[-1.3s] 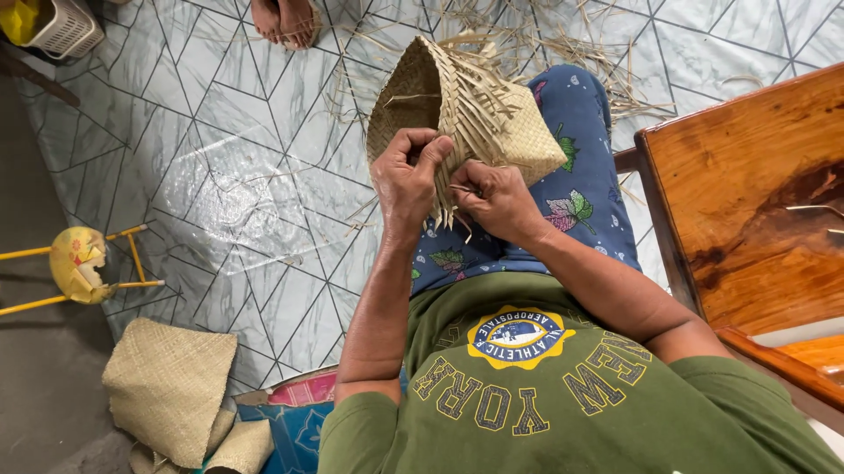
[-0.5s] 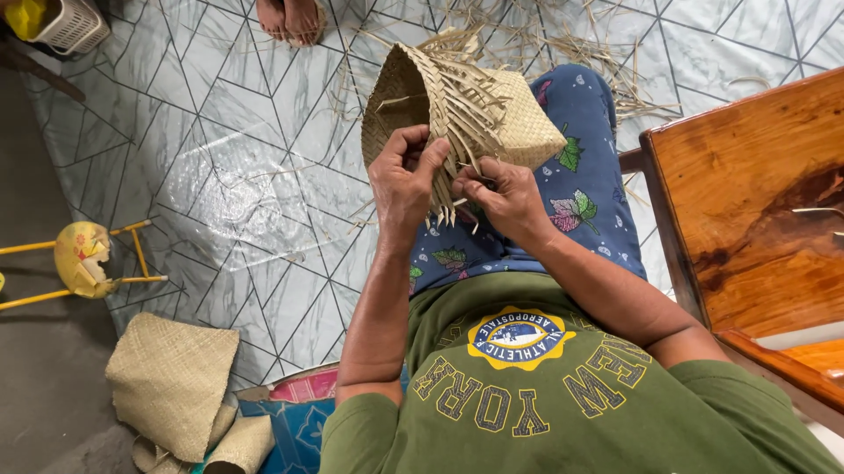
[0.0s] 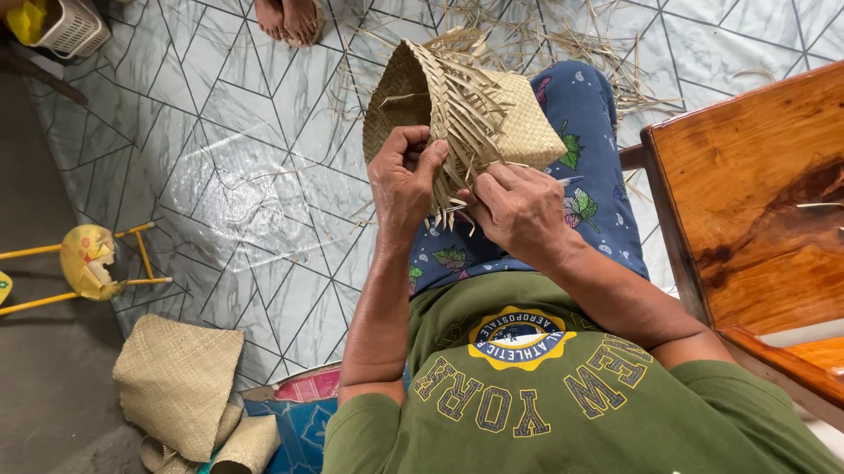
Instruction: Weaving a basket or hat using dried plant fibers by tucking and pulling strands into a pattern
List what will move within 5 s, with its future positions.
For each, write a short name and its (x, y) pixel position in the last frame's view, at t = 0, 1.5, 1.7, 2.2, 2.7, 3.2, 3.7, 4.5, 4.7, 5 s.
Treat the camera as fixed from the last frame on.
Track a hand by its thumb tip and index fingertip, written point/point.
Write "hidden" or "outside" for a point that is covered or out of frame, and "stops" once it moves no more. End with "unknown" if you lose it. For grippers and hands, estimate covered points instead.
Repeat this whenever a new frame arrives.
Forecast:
woven straw basket: (456, 113) (444, 120) (440, 119) (443, 120) (444, 114) (447, 115) (444, 108) stops
left hand: (443, 137)/(435, 135) (423, 136)/(429, 154) (446, 153)/(427, 146) (444, 148)/(428, 144) (424, 130)/(428, 136) (426, 137)/(432, 143) (436, 154)/(438, 152) (430, 138)/(429, 144) (426, 143)/(430, 149) (437, 143)/(422, 154)
right hand: (468, 190)/(486, 200) (463, 171)/(466, 179) (458, 183)/(454, 179) (452, 173)/(459, 177) (457, 181)/(465, 163) (456, 180)/(457, 161) (456, 181)/(459, 175) (455, 171)/(461, 185) (460, 170)/(463, 180) (452, 180)/(459, 188)

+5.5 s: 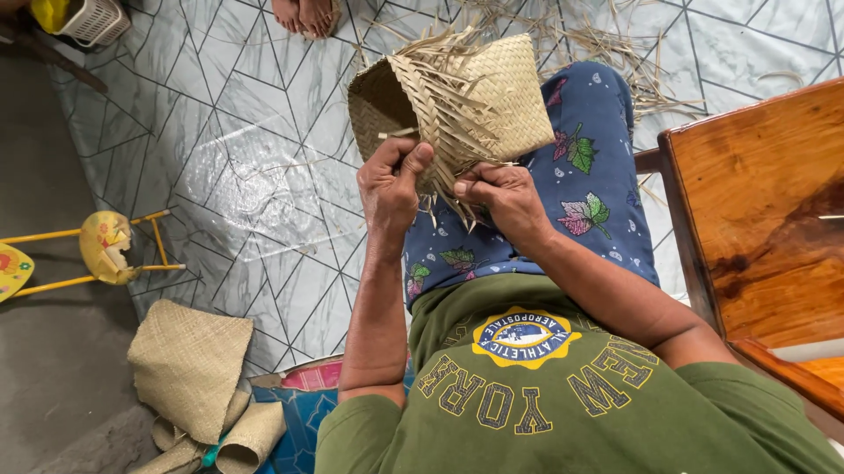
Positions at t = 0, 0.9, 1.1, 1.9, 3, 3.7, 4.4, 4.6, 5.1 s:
woven straw basket: (450, 111) (511, 122) (516, 122) (472, 115) (466, 113) (461, 117) (456, 115) (454, 114) (443, 124)
left hand: (430, 142)/(426, 158) (470, 90)/(475, 79) (471, 91)/(483, 79) (427, 110)/(440, 104) (428, 119)/(426, 105) (417, 122)/(416, 108) (415, 122)/(414, 109) (422, 122)/(419, 109) (420, 136)/(413, 120)
right hand: (455, 185)/(459, 193) (528, 194)/(525, 179) (522, 185)/(515, 169) (462, 159)/(469, 162) (465, 147)/(467, 154) (458, 166)/(468, 172) (463, 159)/(478, 128) (444, 169)/(451, 165) (477, 152)/(467, 126)

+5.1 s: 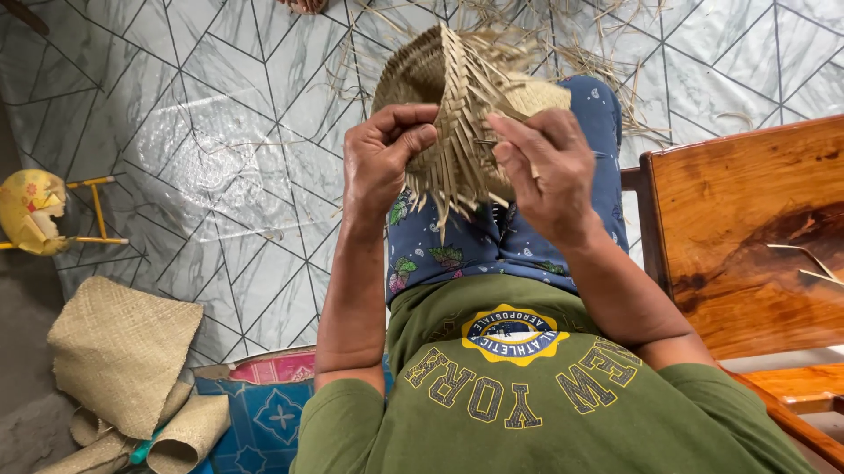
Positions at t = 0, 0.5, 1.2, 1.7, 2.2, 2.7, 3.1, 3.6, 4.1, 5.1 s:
woven straw basket: (464, 116) (458, 146) (460, 148) (464, 145) (463, 143) (464, 145) (469, 145) (475, 143) (485, 145) (497, 145)
pen-like metal weaving tool: hidden (541, 132) (541, 130) (532, 129) (522, 128) (514, 126) (516, 129) (522, 137) (512, 117) (539, 151)
left hand: (440, 124)/(433, 107) (431, 129)/(429, 111) (442, 138)/(446, 118) (444, 139)/(447, 119) (456, 139)/(458, 120) (465, 145)/(465, 120) (467, 149)/(470, 126) (469, 152)/(468, 124) (467, 150)/(473, 121) (459, 143)/(458, 113)
right hand: (500, 148)/(493, 120) (481, 127)/(487, 126) (467, 136)/(490, 135) (467, 135)/(491, 127) (468, 144)/(482, 138) (478, 139)/(489, 138) (486, 143)/(496, 140) (489, 149)/(493, 143) (489, 124)/(497, 125) (498, 157)/(497, 148)

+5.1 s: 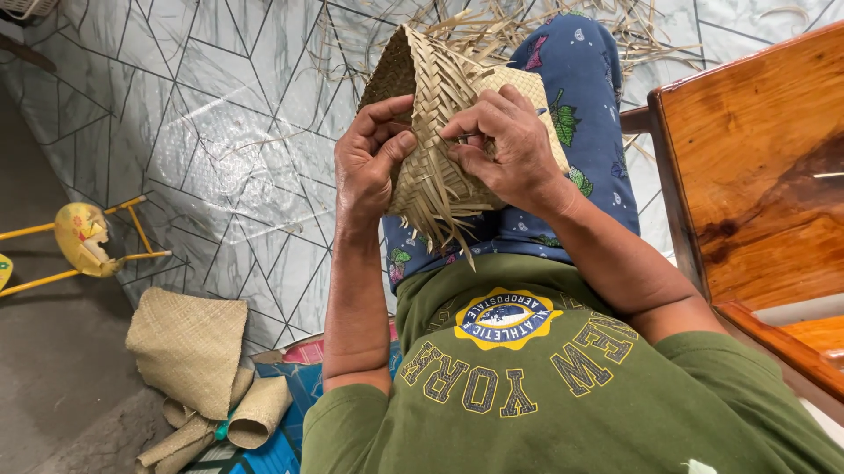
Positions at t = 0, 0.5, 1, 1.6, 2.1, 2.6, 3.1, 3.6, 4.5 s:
woven straw basket: (454, 132) (451, 131) (451, 130) (448, 128) (452, 126) (456, 118) (455, 121) (435, 118) (424, 62)
pen-like metal weaving tool: (498, 132) (509, 139) (505, 153) (483, 152) (502, 161) (498, 161) (494, 163) hidden hidden
left hand: (413, 136)/(407, 103) (412, 135)/(405, 108) (414, 128)/(410, 108) (415, 118)/(420, 109) (427, 132)/(414, 116) (393, 84)/(413, 110) (393, 85)/(404, 118) (406, 127)/(397, 77) (384, 10)/(383, 2)
right hand: (457, 144)/(451, 137) (463, 160)/(447, 162) (440, 173)/(454, 175) (441, 150)/(454, 160) (446, 173)/(470, 181) (451, 165)/(470, 174) (443, 170)/(463, 178) (481, 188)/(491, 190) (551, 141)/(555, 140)

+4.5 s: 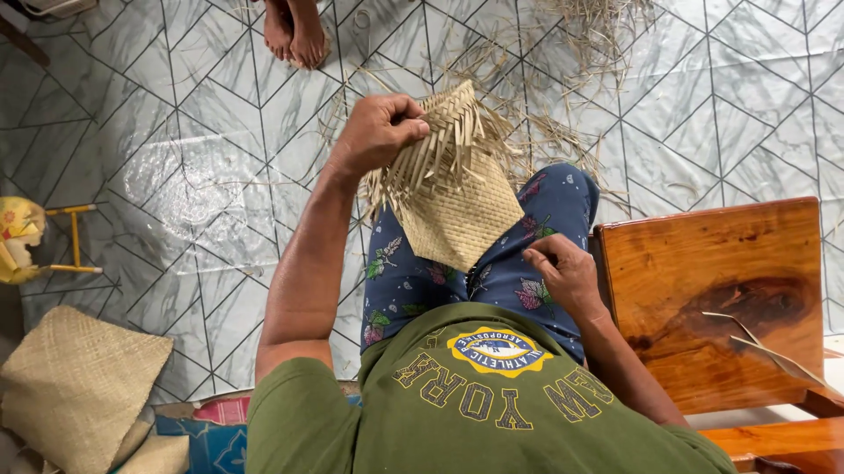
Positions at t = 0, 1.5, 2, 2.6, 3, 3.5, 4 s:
woven straw basket: (448, 174) (432, 168) (437, 173) (452, 176) stops
left hand: (428, 133)/(428, 127) (390, 219)/(383, 212) (399, 186)/(394, 170) (418, 186)/(414, 165) (418, 185)/(414, 165) (406, 172)/(403, 181) (406, 175)/(406, 179)
right hand: (527, 250)/(530, 250) (429, 201)/(431, 185) (422, 213)/(434, 212) (448, 193)/(453, 199) (431, 213)/(438, 213) (416, 219)/(429, 222) (434, 210)/(440, 217)

